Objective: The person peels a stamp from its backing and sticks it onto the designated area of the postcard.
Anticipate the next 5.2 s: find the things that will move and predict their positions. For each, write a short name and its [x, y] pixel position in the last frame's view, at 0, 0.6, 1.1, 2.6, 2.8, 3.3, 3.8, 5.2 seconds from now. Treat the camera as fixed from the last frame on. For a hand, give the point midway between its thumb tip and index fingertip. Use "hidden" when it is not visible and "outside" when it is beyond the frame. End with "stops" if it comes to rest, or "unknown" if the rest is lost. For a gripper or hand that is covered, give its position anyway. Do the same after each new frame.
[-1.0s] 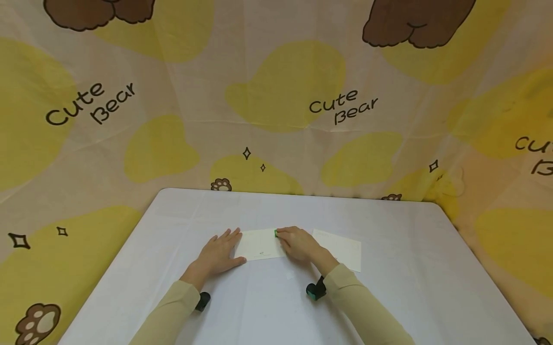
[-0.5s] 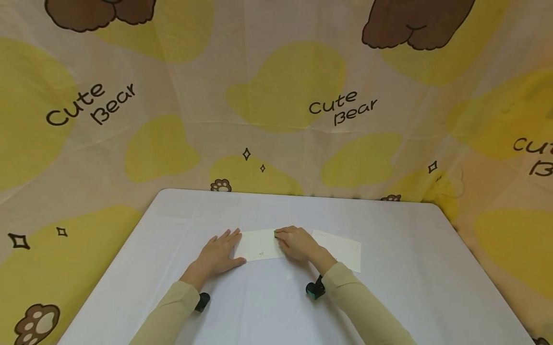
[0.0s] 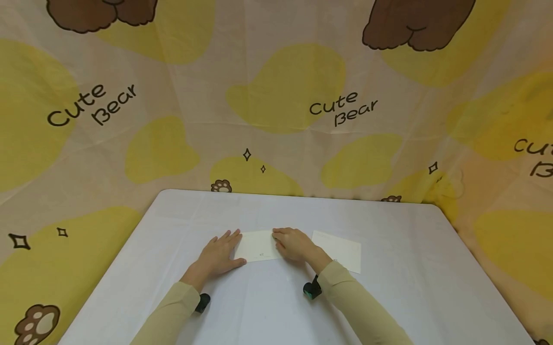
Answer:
right hand: [271, 240] [274, 241] [278, 242] [285, 247] [288, 248] [293, 251] [305, 258] [342, 281]

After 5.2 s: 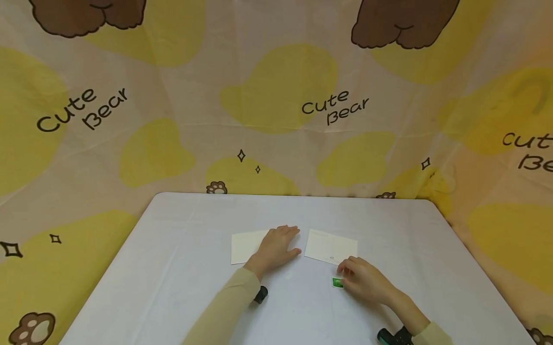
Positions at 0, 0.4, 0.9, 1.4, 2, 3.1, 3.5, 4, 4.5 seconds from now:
green postage stamp: [338, 283] [338, 283] [338, 283] [338, 283] [337, 282] [339, 282] [338, 277] [334, 267] [324, 259]
left hand: [296, 241] [305, 242] [309, 244] [309, 247] [309, 248] [309, 247] [310, 246] [308, 247] [308, 253]
right hand: [338, 278] [337, 282] [336, 282] [335, 282] [333, 283] [336, 279] [337, 273] [332, 265] [323, 258]

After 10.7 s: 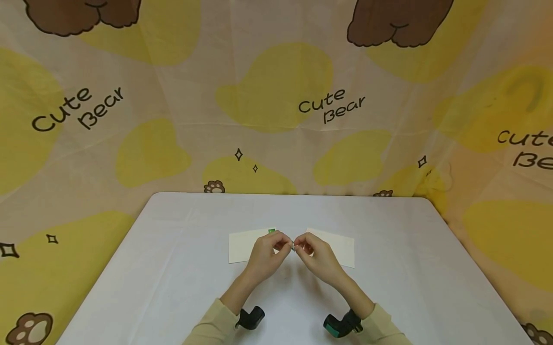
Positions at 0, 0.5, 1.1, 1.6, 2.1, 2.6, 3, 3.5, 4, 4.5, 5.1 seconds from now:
white stamp backing paper: hidden hidden hidden hidden [298, 246] [301, 248] [303, 254] [306, 264] [310, 272] stops
right hand: [292, 248] [292, 248] [292, 248] [293, 248] [298, 247] [301, 246] [304, 253] [307, 264] [311, 270] [311, 269] [307, 262]

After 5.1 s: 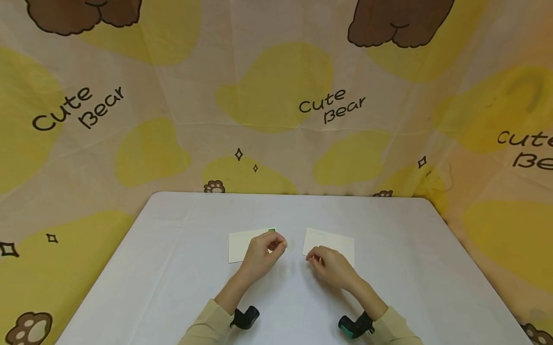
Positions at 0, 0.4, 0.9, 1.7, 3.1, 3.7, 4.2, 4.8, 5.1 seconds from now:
green postage stamp: [290, 243] [293, 242] [294, 242] [296, 244] [297, 250] [292, 244] [295, 242] [299, 244] [305, 242]
left hand: [282, 246] [284, 245] [286, 246] [286, 246] [290, 253] [286, 248] [288, 248] [293, 252] [295, 257]
right hand: [307, 262] [301, 251] [297, 245] [299, 245] [299, 246] [297, 244] [298, 244] [303, 242] [308, 241]

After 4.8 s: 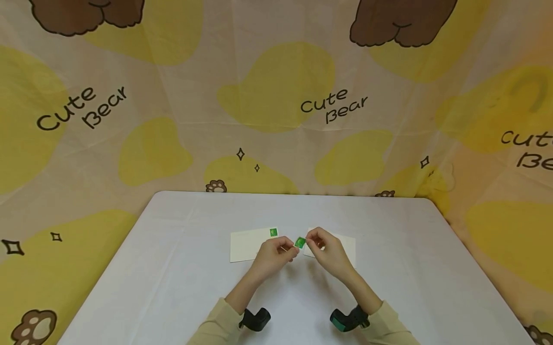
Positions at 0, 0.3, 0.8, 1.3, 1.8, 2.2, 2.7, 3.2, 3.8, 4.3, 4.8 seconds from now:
green postage stamp: [300, 243] [307, 242] [319, 240] [329, 236] [339, 234] [348, 233] [353, 236] [351, 240] stops
left hand: [295, 252] [297, 257] [299, 258] [304, 245] [308, 243] stops
right hand: [304, 242] [310, 241] [322, 239] [332, 236] [343, 234] [351, 234] [358, 235] [355, 239] stops

